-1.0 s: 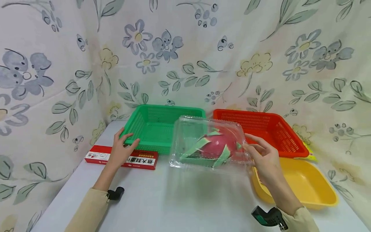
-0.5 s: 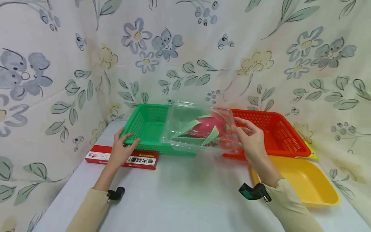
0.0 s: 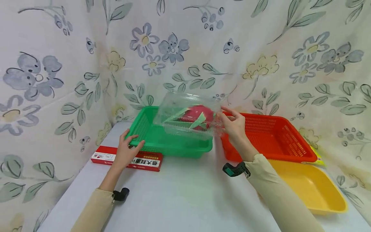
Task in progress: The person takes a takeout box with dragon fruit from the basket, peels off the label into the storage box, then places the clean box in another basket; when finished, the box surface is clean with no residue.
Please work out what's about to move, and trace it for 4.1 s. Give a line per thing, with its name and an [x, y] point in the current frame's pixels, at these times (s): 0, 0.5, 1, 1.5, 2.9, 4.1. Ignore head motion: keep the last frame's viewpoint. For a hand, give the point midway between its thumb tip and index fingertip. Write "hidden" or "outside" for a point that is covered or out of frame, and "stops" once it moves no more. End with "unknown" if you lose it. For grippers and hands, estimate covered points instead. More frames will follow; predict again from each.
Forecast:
clear takeout box with dragon fruit: [190, 115] [179, 117] [173, 126] [168, 128] [166, 130] [166, 130]
right hand: [220, 109] [203, 110] [193, 116] [188, 120] [197, 119] [221, 128]

